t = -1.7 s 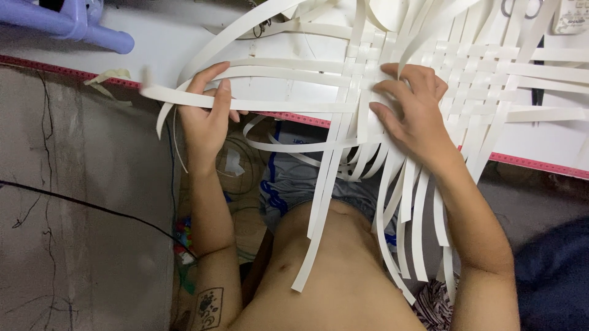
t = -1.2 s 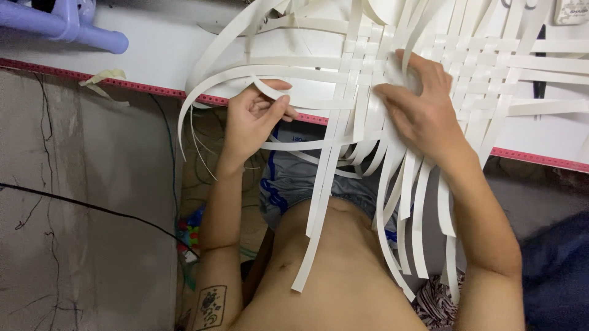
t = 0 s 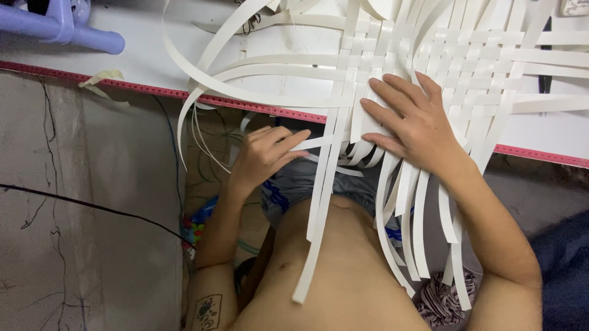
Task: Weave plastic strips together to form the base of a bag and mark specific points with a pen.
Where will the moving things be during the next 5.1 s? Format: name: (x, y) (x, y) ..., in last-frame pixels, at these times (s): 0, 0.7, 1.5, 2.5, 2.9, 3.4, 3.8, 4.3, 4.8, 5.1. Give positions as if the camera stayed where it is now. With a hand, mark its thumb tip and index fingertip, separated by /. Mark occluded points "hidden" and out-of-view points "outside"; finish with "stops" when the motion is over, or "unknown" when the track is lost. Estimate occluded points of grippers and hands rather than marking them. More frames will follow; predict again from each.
woven white plastic strip base: (433, 74) (433, 74) (437, 74) (433, 70) (431, 69) (428, 69) (426, 71) (430, 75) (412, 70) (409, 70)
long white plastic strip: (230, 90) (230, 90) (230, 90) (230, 90) (230, 90) (230, 90) (313, 50) (329, 47) (375, 109) (365, 119)
left hand: (305, 150)/(311, 133) (308, 119)/(307, 114) (321, 109)/(319, 103) (336, 103)/(337, 98) (345, 105)/(343, 106) (337, 105)/(341, 109) (335, 113)/(341, 109) (338, 117)/(345, 107) (335, 112)/(338, 114) (338, 104)/(338, 110)
right hand: (360, 134)/(363, 103) (363, 133)/(363, 104) (403, 111)/(385, 98) (366, 99)/(368, 91) (398, 87)/(386, 83) (356, 128)/(348, 96) (351, 97)/(341, 88) (351, 53)/(348, 10) (437, 80)/(427, 69) (450, 85)/(458, 64)

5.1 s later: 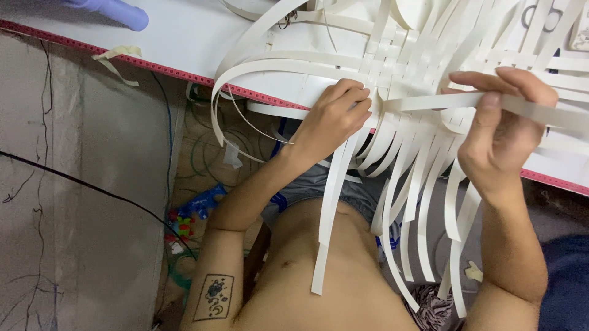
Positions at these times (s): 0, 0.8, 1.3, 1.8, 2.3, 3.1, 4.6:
long white plastic strip: (479, 99) (501, 142) (448, 143) (451, 141) (461, 125) (456, 120) (453, 117)
left hand: (361, 106)/(362, 112) (373, 109)/(373, 104) (375, 114)/(370, 110) (368, 125)/(370, 117) (372, 130)/(374, 119) (373, 130)/(375, 118) (376, 128)/(379, 119)
right hand: (490, 94)/(500, 75) (543, 159)/(548, 187) (457, 166)/(400, 135) (414, 162)/(447, 162) (452, 164)/(428, 136) (443, 165)/(424, 172) (442, 141)/(439, 169)

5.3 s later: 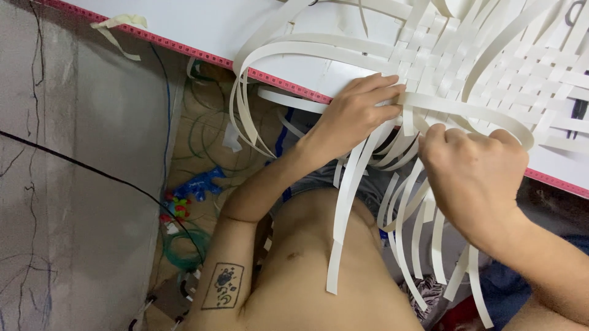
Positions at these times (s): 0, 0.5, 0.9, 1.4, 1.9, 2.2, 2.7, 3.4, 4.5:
woven white plastic strip base: (479, 75) (478, 77) (479, 76) (487, 74) (489, 73) (490, 72) (488, 73) (485, 71) (475, 64)
long white plastic strip: (483, 113) (485, 113) (479, 109) (464, 94) (454, 78) (452, 76) (452, 75) (452, 75) (467, 85)
left hand: (391, 117)/(396, 111) (383, 112)/(394, 112) (387, 112)/(400, 103) (382, 107)/(386, 114) (388, 109)/(387, 114) (391, 116)/(394, 113) (387, 111)/(388, 115) (389, 113)/(392, 109) (390, 93)/(385, 98)
right hand: (471, 165)/(451, 170) (437, 131)/(463, 159) (435, 126)/(455, 151) (432, 117)/(431, 127) (434, 109)/(431, 119) (434, 107)/(432, 118) (431, 107)/(431, 119) (430, 105)/(428, 121) (418, 106)/(418, 108)

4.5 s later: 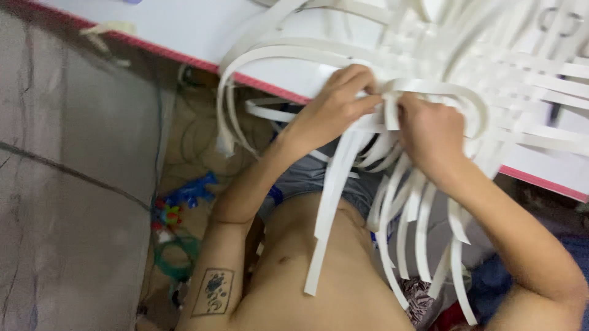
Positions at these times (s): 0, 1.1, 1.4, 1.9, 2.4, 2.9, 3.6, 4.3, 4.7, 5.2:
woven white plastic strip base: (456, 70) (289, 49) (257, 53) (353, 47) (470, 77) (483, 81) (494, 90) (487, 90) stops
long white plastic strip: (451, 90) (272, 50) (226, 90) (297, 77) (410, 83) (410, 84) (369, 81) (358, 91) (363, 94) (353, 92)
left hand: (376, 97)/(371, 102) (238, 115)/(226, 126) (183, 134)/(184, 145) (195, 96)/(198, 103) (305, 69)/(293, 78) (355, 89)/(361, 89) (372, 102)/(385, 95) (350, 91)/(356, 88) (379, 111)/(382, 102) (359, 109)/(367, 91)
right hand: (405, 110)/(405, 112) (266, 93)/(266, 101) (237, 124)/(258, 115) (306, 103)/(314, 100) (402, 105)/(411, 115) (416, 107)/(416, 108) (437, 128)/(445, 120) (438, 120)/(443, 126) (416, 106)/(416, 109) (448, 120)/(441, 122)

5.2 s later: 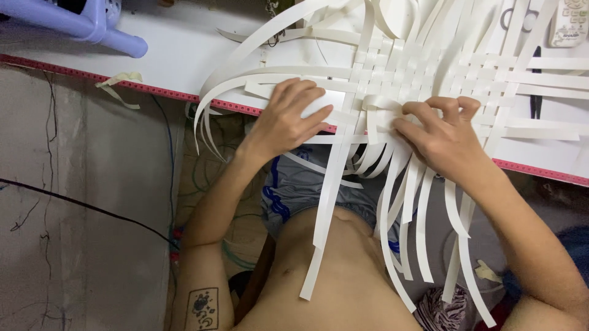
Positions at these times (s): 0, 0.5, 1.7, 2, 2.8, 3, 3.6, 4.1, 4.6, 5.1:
long white plastic strip: (318, 109) (315, 111) (317, 117) (313, 116) (303, 109) (295, 101) (275, 110) (288, 117) (296, 130) (304, 139)
left hand: (327, 122)/(329, 106) (333, 117)/(334, 102) (318, 106)/(301, 110) (306, 107)/(295, 107) (287, 100)/(289, 105) (272, 95)/(280, 99) (249, 103)/(268, 105) (276, 118)/(277, 123) (297, 124)/(302, 127) (305, 137)/(306, 139)
right hand: (406, 121)/(400, 124) (376, 118)/(386, 124) (375, 108)/(361, 90) (385, 122)/(363, 99) (382, 129)/(377, 120) (376, 131)/(365, 117) (376, 121)/(366, 115) (376, 117)/(368, 114) (376, 121)/(363, 104) (375, 127)/(368, 97)

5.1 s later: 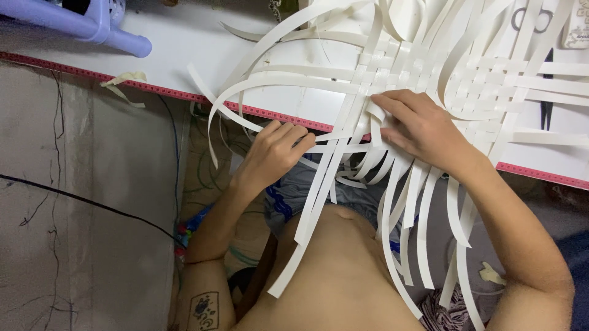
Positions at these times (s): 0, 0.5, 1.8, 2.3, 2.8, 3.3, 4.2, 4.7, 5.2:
long white plastic strip: (308, 139) (312, 140) (316, 145) (313, 139) (302, 138) (298, 140) (299, 155) (298, 167) (278, 153)
left hand: (310, 137)/(310, 139) (314, 141)/(312, 143) (309, 138)/(309, 146) (304, 134)/(306, 140) (290, 135)/(292, 142) (296, 138)/(293, 146) (293, 148)/(285, 162) (295, 162)/(284, 172) (274, 146)/(263, 154)
right hand: (381, 128)/(375, 98) (386, 127)/(373, 102) (388, 104)/(368, 97) (384, 86)/(388, 110) (376, 108)/(364, 104) (383, 116)/(360, 119) (361, 129)/(355, 121) (369, 125)/(352, 116) (379, 120)/(357, 115)

